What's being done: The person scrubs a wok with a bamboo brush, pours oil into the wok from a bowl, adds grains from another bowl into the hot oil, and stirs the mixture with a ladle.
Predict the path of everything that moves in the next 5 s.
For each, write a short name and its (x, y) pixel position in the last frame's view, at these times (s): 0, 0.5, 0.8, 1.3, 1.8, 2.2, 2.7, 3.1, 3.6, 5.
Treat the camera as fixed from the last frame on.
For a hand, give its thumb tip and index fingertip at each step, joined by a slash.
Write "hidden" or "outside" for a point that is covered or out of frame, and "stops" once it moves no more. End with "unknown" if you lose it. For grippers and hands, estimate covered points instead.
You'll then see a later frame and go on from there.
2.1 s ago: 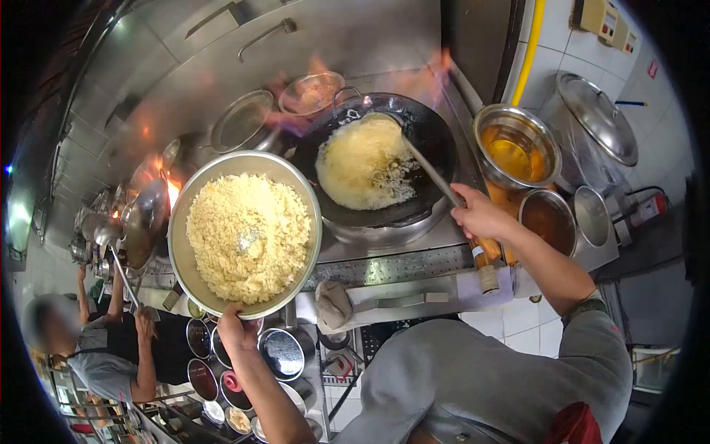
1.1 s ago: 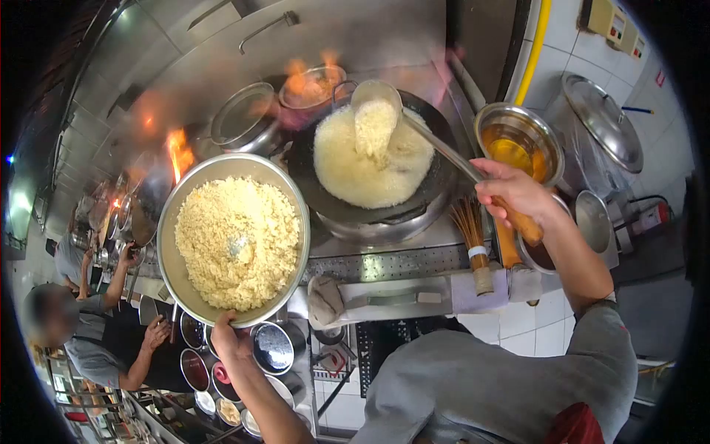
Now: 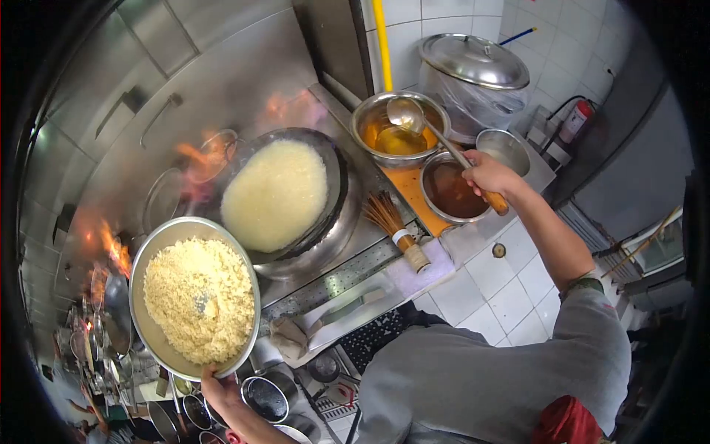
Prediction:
long steel ladle with wooden handle: (446, 144) (432, 156) (373, 220) (339, 212) (332, 199) (323, 178) (332, 198) (242, 276) (300, 233) (306, 216)
large steel mixing bowl: (195, 299) (194, 298) (193, 296) (193, 297) (194, 298) (193, 297) (193, 296) (199, 271) (211, 218) (209, 206)
left hand: (213, 364)/(206, 353) (210, 362)/(204, 353) (202, 356)/(199, 346) (208, 357)/(201, 347) (210, 362)/(205, 353) (207, 361)/(203, 353) (202, 354)/(199, 344) (187, 330)/(181, 318) (176, 265)/(176, 264) (156, 235)/(150, 232)
right hand: (464, 175)/(460, 168) (473, 165)/(470, 172) (427, 236)/(419, 228) (389, 248)/(373, 218) (354, 218)/(352, 213) (340, 172)/(348, 172) (390, 244)/(375, 216) (321, 298)/(292, 276) (377, 229)/(342, 225) (391, 223)/(356, 210)

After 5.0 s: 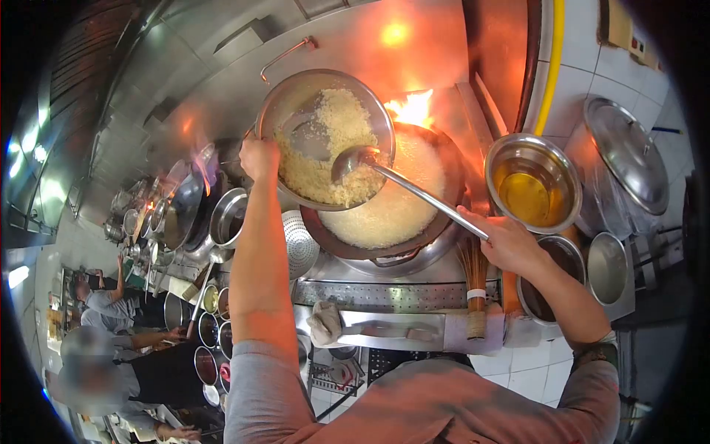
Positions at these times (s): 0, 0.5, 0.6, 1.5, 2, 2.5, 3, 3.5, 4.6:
long steel ladle with wooden handle: (413, 189) (420, 189) (417, 182) (354, 228) (396, 215) (445, 230) (474, 195) (457, 209) (442, 174)
large steel mixing bowl: (326, 140) (324, 134) (324, 134) (307, 145) (321, 140) (266, 159) (175, 420) outside hidden
left hand: (264, 137)/(259, 134) (275, 129)/(272, 119) (274, 130)/(269, 115) (270, 134)/(266, 113) (274, 128)/(263, 103) (204, 203)/(190, 195) outside outside (427, 252)/(416, 236)
right hand: (489, 239)/(463, 207) (483, 249)/(465, 213) (464, 255)/(454, 215) (359, 296)/(367, 255) (397, 291)/(398, 247) (462, 293)/(460, 247) (490, 226)/(486, 202) (464, 235)/(457, 204) (481, 199)/(465, 186)

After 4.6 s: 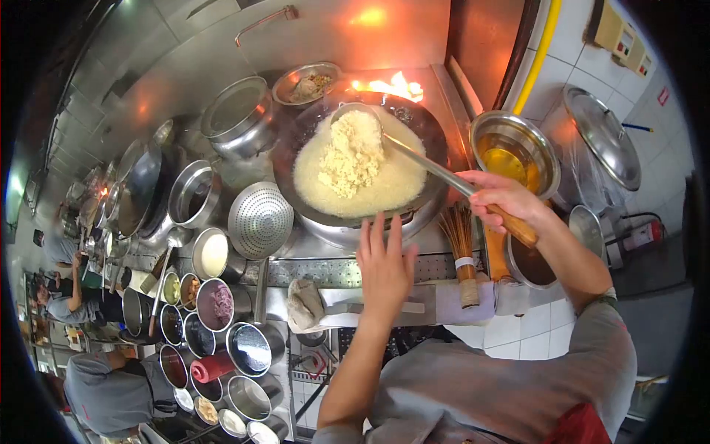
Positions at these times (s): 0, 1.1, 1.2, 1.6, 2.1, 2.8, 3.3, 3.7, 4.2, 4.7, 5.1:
long steel ladle with wooden handle: (430, 166) (416, 200) (416, 197) (418, 164) (418, 171) (419, 168) (383, 159) (423, 154) (478, 164) (449, 174) (419, 164)
left hand: (411, 251)/(400, 234) (397, 332)/(399, 327) (394, 340)/(394, 331) (408, 223)/(396, 224) (410, 225)/(398, 228) (406, 226)/(394, 225) (403, 221)/(391, 227) (412, 223)/(399, 228) (408, 223)/(396, 227) stops
right hand: (475, 200)/(455, 180) (488, 262)/(465, 227) (486, 254)/(463, 221) (481, 227)/(463, 191) (444, 206)/(438, 187) (457, 213)/(443, 180) (454, 190)/(424, 168) (495, 189)/(473, 167) (552, 213)/(534, 183) (518, 214)/(498, 190) (480, 200)/(459, 175)

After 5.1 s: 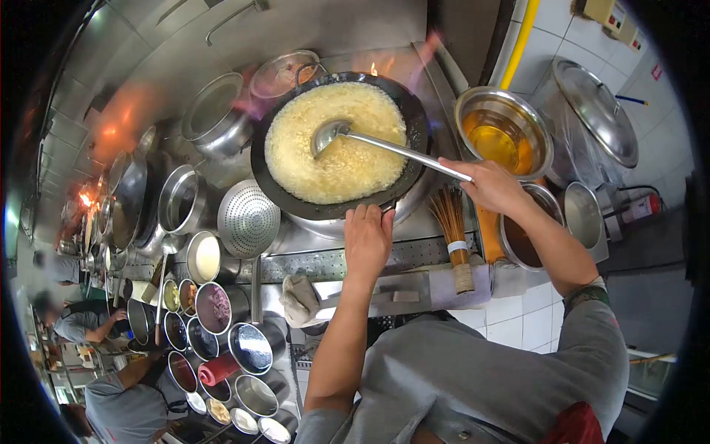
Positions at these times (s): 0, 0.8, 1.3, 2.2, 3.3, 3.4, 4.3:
long steel ladle with wooden handle: (399, 151) (360, 138) (421, 171) (431, 184) (388, 143) (393, 149) (472, 172)
left hand: (391, 213)/(380, 218) (389, 213)/(379, 219) (391, 269)/(376, 245) (343, 339)/(334, 326) (313, 272)/(297, 258) (368, 236)/(351, 217) (390, 213)/(378, 217)
right hand: (467, 184)/(444, 160) (442, 164)/(413, 147) (495, 212)/(474, 187) (504, 228)/(487, 202) (449, 174)/(431, 151) (456, 180)/(438, 156) (552, 232)/(538, 200)

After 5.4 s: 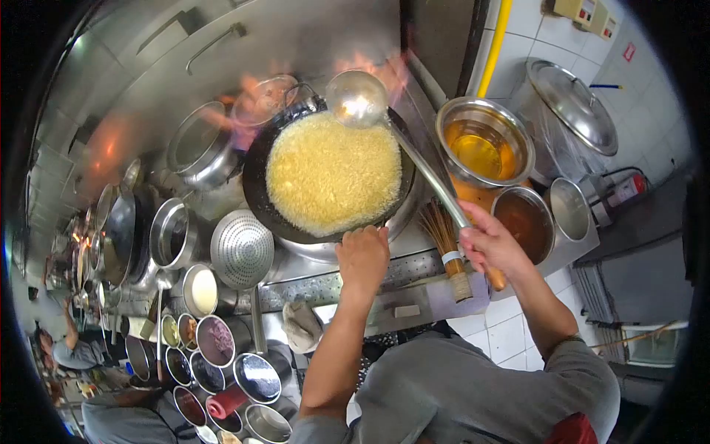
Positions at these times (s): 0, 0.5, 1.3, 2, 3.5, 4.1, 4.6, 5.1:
long steel ladle with wooden handle: (419, 163) (532, 175) (521, 196) (384, 161) (392, 204) (413, 193) (386, 170) (368, 160)
crumpled grey cloth: (301, 324) (301, 324) (301, 326) (434, 284) (300, 345) (302, 328) stops
left hand: (383, 231)/(373, 240) (372, 246)/(356, 234) (307, 330)/(293, 324) (423, 290)/(424, 268) (310, 357)/(296, 353) (358, 281)/(336, 267) (381, 232)/(376, 229) (382, 233)/(376, 230)
right hand: (466, 234)/(457, 205) (545, 229)/(545, 201) (568, 213)/(566, 224) (408, 186)/(398, 165) (441, 242)/(422, 211) (491, 231)/(463, 208) (453, 200)/(423, 178) (438, 186)/(410, 169)

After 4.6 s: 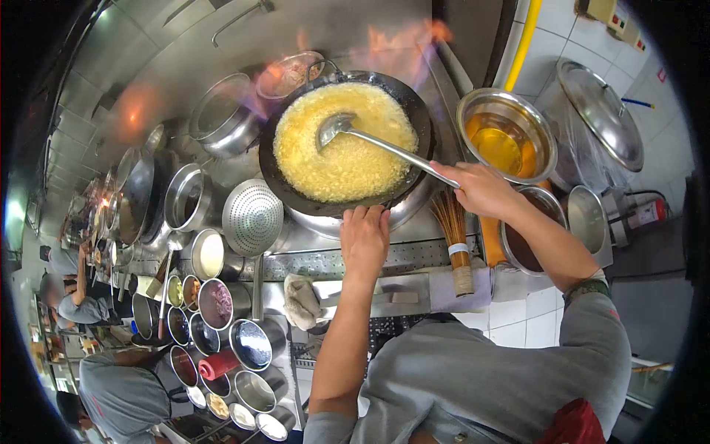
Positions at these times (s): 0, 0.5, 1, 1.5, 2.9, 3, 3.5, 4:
long steel ladle with wooden handle: (397, 151) (381, 140) (410, 160) (446, 178) (411, 136) (421, 141) (456, 170) (400, 166)
left hand: (386, 214)/(381, 210) (387, 214)/(381, 211) (364, 297)/(354, 274) (343, 343)/(337, 331) (359, 365)/(354, 361) (355, 370)/(352, 366) (356, 390)/(358, 390) (346, 382)/(352, 384)
right hand: (463, 189)/(434, 163) (450, 174)/(423, 153) (487, 202)/(465, 175) (532, 224)/(514, 193) (481, 171)/(464, 150) (491, 177)/(475, 155) (538, 218)/(521, 187) (470, 202)/(452, 178)

